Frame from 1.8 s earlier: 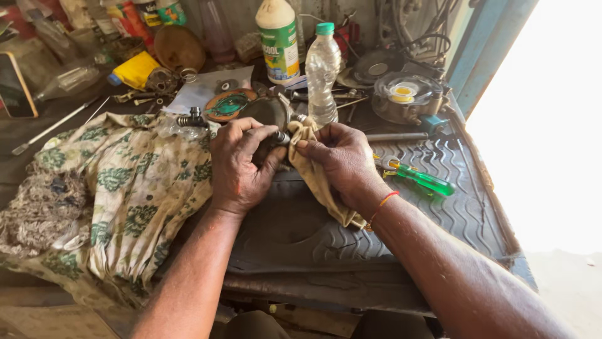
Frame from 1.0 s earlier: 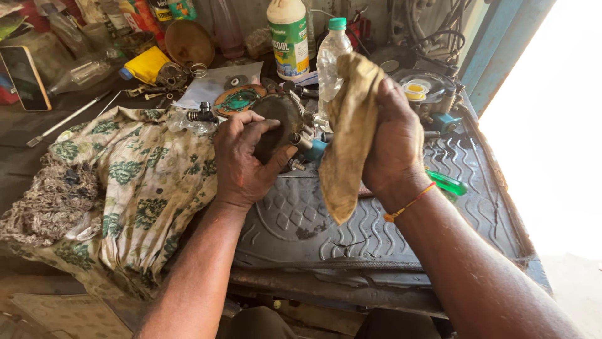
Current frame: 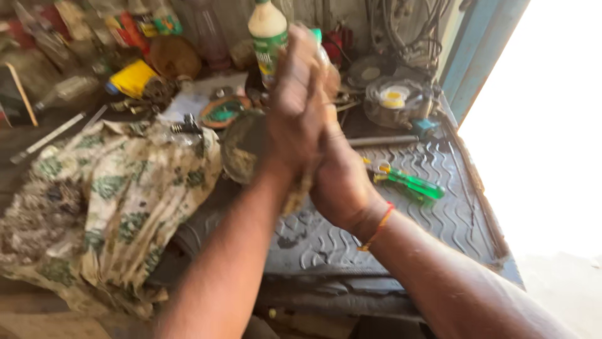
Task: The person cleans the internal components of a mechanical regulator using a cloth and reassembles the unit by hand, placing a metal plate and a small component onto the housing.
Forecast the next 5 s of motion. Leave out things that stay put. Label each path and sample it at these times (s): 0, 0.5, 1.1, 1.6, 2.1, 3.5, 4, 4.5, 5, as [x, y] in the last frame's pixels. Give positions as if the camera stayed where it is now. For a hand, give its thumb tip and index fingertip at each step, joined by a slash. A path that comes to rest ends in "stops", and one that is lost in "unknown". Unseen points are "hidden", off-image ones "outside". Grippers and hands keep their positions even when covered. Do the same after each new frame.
round metal regulator with blue solenoid: [246, 147] [246, 147] [246, 147] [246, 147] [246, 147] [253, 149] [222, 148] [236, 153] [253, 152]
stained beige rag: [315, 127] [338, 88] [311, 91] [288, 84] [337, 123] [252, 99] [223, 143] [263, 125] [299, 130]
left hand: [327, 80]/[308, 34] [312, 150]/[355, 111] [308, 139]/[329, 102] [310, 79]/[300, 66] [382, 151]/[366, 105] [225, 118]/[247, 118] [206, 116]/[237, 120] [233, 121]/[242, 114] [238, 132]/[240, 114]
right hand: [324, 116]/[292, 106] [363, 82]/[345, 88] [339, 74]/[319, 74] [376, 74]/[282, 73] [384, 73]/[320, 76] [265, 97]/[258, 87] [234, 194]/[207, 176] [270, 134]/[274, 116] [304, 133]/[306, 134]

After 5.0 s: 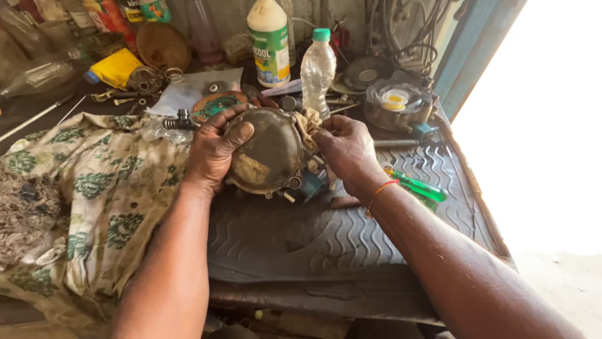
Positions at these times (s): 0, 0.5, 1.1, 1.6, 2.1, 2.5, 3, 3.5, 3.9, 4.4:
round metal regulator with blue solenoid: [266, 152] [270, 154] [269, 166] [255, 164] [247, 161] [260, 154] [252, 155] [254, 153] [259, 154] [242, 167]
stained beige rag: [309, 130] [303, 128] [301, 123] [287, 131] [277, 127] [343, 109] [289, 137] [289, 137] [308, 164] [286, 178]
left hand: [247, 130]/[247, 110] [249, 135]/[247, 110] [244, 124]/[251, 121] [221, 119]/[228, 114] [218, 111]/[222, 108] [220, 111]/[224, 114] [221, 110]/[223, 112] [222, 109]/[224, 113] [211, 117]/[222, 110] [196, 118]/[215, 111]
right hand: [315, 134]/[315, 135] [304, 141]/[304, 130] [304, 130]/[301, 121] [297, 147]/[301, 133] [283, 174]/[280, 145] [347, 114]/[352, 99] [303, 176]/[289, 155] [308, 163]/[298, 146] [304, 161]/[294, 156] [298, 185]/[291, 174]

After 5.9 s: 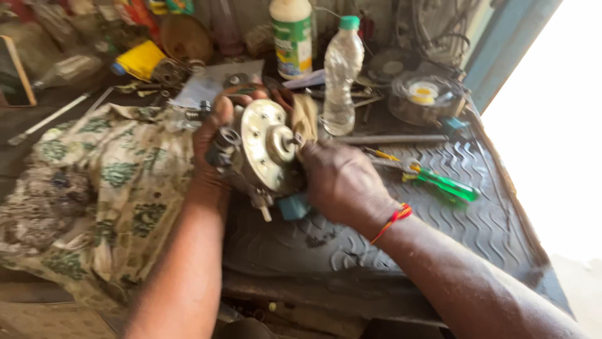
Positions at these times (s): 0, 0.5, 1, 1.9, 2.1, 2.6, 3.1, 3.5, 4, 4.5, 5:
round metal regulator with blue solenoid: [261, 151] [249, 145] [245, 145] [254, 146] [248, 147] [248, 147] [263, 145] [278, 160] [264, 157] [280, 161] [259, 154]
stained beige rag: [305, 122] [258, 156] [273, 181] [339, 132] [314, 149] [288, 174] [300, 150] [353, 103] [288, 143] [341, 115] [301, 151]
left hand: [222, 100]/[245, 100] [217, 100]/[242, 104] [219, 102]/[233, 103] [210, 101]/[224, 104] [209, 105]/[224, 106] [208, 104]/[224, 104] [232, 109]/[258, 98] [251, 136]/[267, 108] [245, 123]/[258, 108] [250, 130]/[270, 109] [231, 120]/[235, 104]
right hand: [312, 167]/[301, 150] [300, 183]/[275, 165] [291, 222]/[280, 184] [350, 119]/[344, 110] [313, 164]/[315, 150] [284, 214]/[302, 164] [334, 178]/[322, 146] [352, 119]/[370, 86] [318, 161]/[306, 128] [374, 93]/[359, 80] [306, 166]/[312, 130]

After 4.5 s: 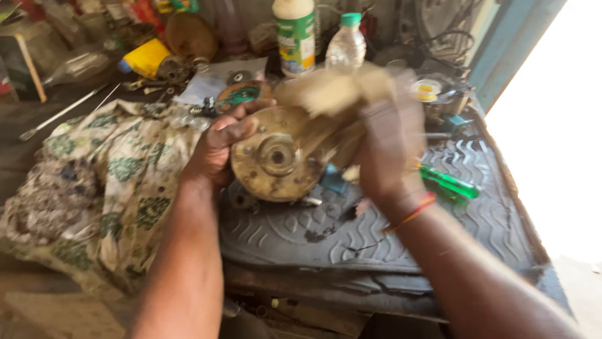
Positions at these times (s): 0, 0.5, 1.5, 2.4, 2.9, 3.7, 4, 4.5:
round metal regulator with blue solenoid: [277, 155] [258, 148] [258, 145] [252, 144] [253, 141] [250, 144] [250, 142] [256, 142]
stained beige rag: [334, 108] [298, 145] [350, 115] [316, 160] [339, 111] [349, 113] [291, 147] [314, 129]
left hand: [248, 124]/[267, 105] [230, 115]/[234, 100] [228, 112]/[237, 103] [225, 112]/[234, 107] [226, 113]/[238, 106] stops
right hand: [365, 87]/[351, 74] [303, 160]/[308, 125] [370, 101]/[369, 95] [311, 165]/[315, 157] [329, 126]/[330, 111] [349, 113]/[342, 119] [298, 164]/[310, 140] [316, 126]/[321, 122]

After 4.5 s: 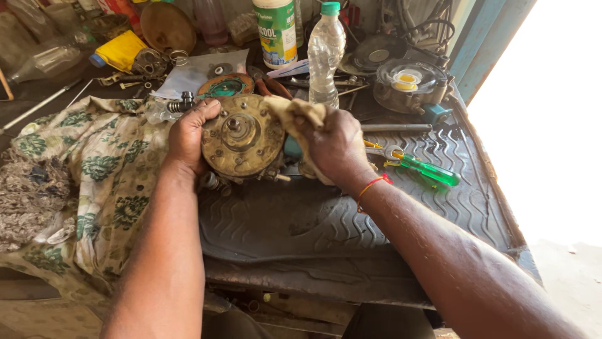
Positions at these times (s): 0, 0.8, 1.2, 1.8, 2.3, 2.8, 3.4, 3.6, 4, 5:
stained beige rag: [301, 122] [273, 135] [276, 130] [300, 131] [306, 131] [280, 67] [237, 138] [216, 192] [295, 73] [340, 148]
small metal Allen key: [317, 159] [317, 159] [317, 159] [317, 159] [317, 159] [317, 159] [317, 159] [317, 159] [317, 159] [339, 112]
left hand: [214, 106]/[226, 97] [217, 104]/[232, 98] [219, 103]/[231, 99] [223, 104]/[232, 100] [223, 107]/[231, 103] [227, 106]/[236, 98] [222, 102]/[238, 103] [216, 100]/[235, 96] [219, 106]/[232, 95] [221, 106]/[236, 96]
right hand: [303, 120]/[308, 116] [283, 156]/[303, 130] [284, 144]/[297, 126] [295, 147]/[295, 113] [301, 123]/[295, 111] [258, 115]/[274, 98] [265, 194]/[252, 149] [233, 219]/[213, 197] [365, 67]/[338, 39] [350, 125]/[351, 115]

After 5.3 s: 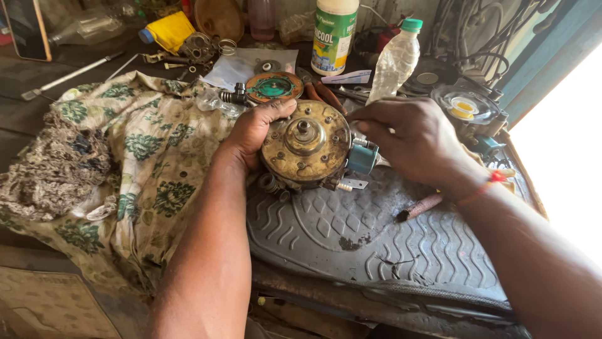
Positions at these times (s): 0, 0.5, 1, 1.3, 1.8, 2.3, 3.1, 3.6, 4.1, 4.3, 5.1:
small metal Allen key: [354, 123] [336, 133] [338, 133] [337, 133] [339, 137] [341, 132] [338, 130] [333, 113] stops
right hand: [361, 127]/[355, 119] [342, 131]/[341, 126] [352, 136]/[340, 130] [345, 131]/[338, 127] [340, 135]/[343, 128] [347, 141]/[342, 132] [357, 134]/[339, 122] [345, 115]/[339, 104] [340, 116]/[319, 102] [345, 122]/[323, 107] [345, 116]/[337, 108]

